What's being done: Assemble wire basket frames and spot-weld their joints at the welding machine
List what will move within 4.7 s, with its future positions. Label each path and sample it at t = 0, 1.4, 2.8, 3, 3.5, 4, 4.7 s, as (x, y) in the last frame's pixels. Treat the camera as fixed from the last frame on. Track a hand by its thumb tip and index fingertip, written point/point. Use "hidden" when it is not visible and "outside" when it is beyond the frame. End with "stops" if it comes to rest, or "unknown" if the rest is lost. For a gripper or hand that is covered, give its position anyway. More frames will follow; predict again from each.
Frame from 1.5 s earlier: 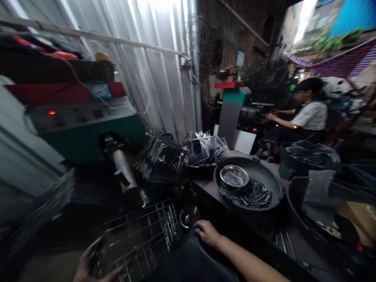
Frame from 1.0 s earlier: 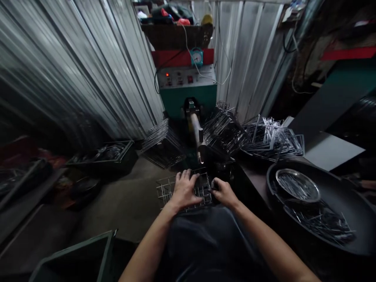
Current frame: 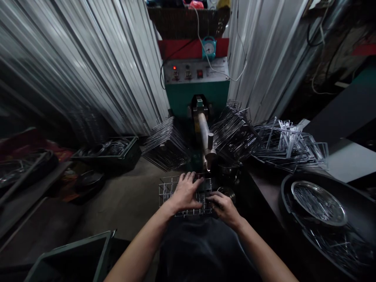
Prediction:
wire grid basket: (186, 196) (194, 186) hidden (193, 183) (195, 181) (197, 179) (202, 202)
left hand: (199, 206)/(203, 179) (202, 184)/(204, 164) unknown
right hand: (211, 202)/(205, 200) (210, 180)/(206, 179) (283, 210)/(277, 208) (321, 222)/(320, 222) (305, 224)/(307, 225) (301, 218)/(298, 217) (216, 217)/(215, 213)

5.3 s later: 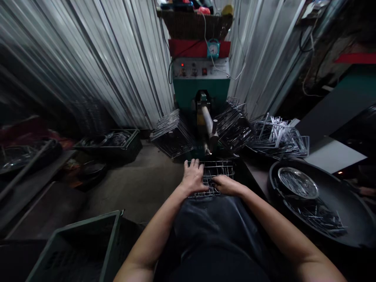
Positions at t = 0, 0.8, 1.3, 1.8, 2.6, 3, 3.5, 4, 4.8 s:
wire grid basket: (210, 179) (210, 171) (212, 168) (212, 165) (209, 158) (208, 159) (212, 166) stops
left hand: (207, 187)/(203, 167) (205, 178)/(202, 159) (208, 171)/(204, 154) (208, 166)/(204, 152) (207, 157)/(201, 145) (207, 156)/(201, 145) (209, 169)/(204, 153) (211, 169)/(206, 154) (209, 150)/(202, 152)
right hand: (214, 185)/(211, 186) (214, 176)/(211, 175) (215, 169)/(212, 168) (215, 164)/(212, 163) (218, 155)/(215, 153) (216, 153)/(215, 154) (223, 167)/(220, 168) (224, 167)/(220, 167) (216, 149)/(217, 150)

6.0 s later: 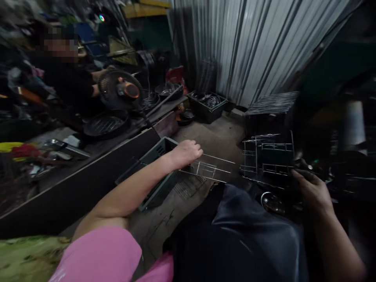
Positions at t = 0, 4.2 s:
wire crossbar jig frame: (209, 168) (265, 206)
left hand: (200, 152)/(199, 155) (231, 173)/(241, 163)

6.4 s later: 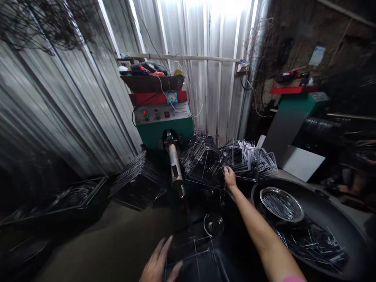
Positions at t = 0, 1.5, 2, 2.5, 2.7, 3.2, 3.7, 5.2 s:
wire crossbar jig frame: hidden hidden (201, 245) (195, 270) (197, 276) outside outside outside
rectangular wire rim: (241, 164) (258, 160) (253, 163) (254, 155) (254, 150) (240, 235) (174, 262) outside
right hand: (225, 167)/(222, 167) (274, 166)/(270, 162) (258, 167)/(259, 169) (266, 161)/(267, 160) (272, 156)/(274, 157) (263, 221)/(255, 213) (209, 248)/(208, 228) (214, 273)/(214, 281)

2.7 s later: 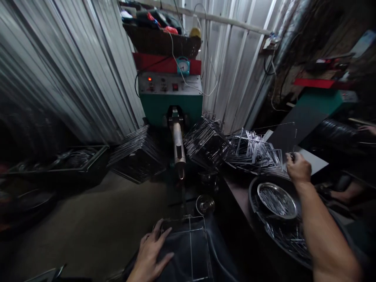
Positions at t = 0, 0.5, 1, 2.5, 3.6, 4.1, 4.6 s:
wire crossbar jig frame: (187, 249) outside outside (170, 272) (177, 256) (181, 265) (172, 277)
rectangular wire rim: (267, 145) (249, 237) (170, 242) (170, 271) (176, 255) (180, 263) (175, 278)
left hand: (167, 250)/(170, 230) (177, 236)/(168, 204) (127, 249)/(133, 227) (140, 262)/(144, 247) (188, 272)/(192, 246) (175, 252)/(173, 243) (133, 276)/(140, 259)
right hand: (286, 155)/(287, 156) (285, 231)/(271, 217) (207, 236)/(207, 216) (205, 253)/(203, 257) (204, 266)/(202, 246) (209, 276)/(206, 254) (207, 250)/(204, 243)

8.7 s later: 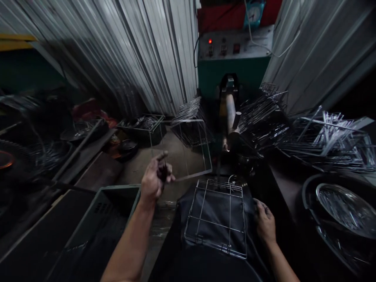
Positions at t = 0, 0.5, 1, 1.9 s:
wire grid panel: (181, 150) (211, 210) (213, 210) (214, 211)
left hand: (157, 158)/(168, 153) (187, 198)/(197, 200) (191, 197)/(193, 188) (193, 196)/(196, 188)
right hand: (258, 201)/(253, 199) (252, 205)/(247, 196) (242, 204)/(243, 192) (239, 203)/(241, 192)

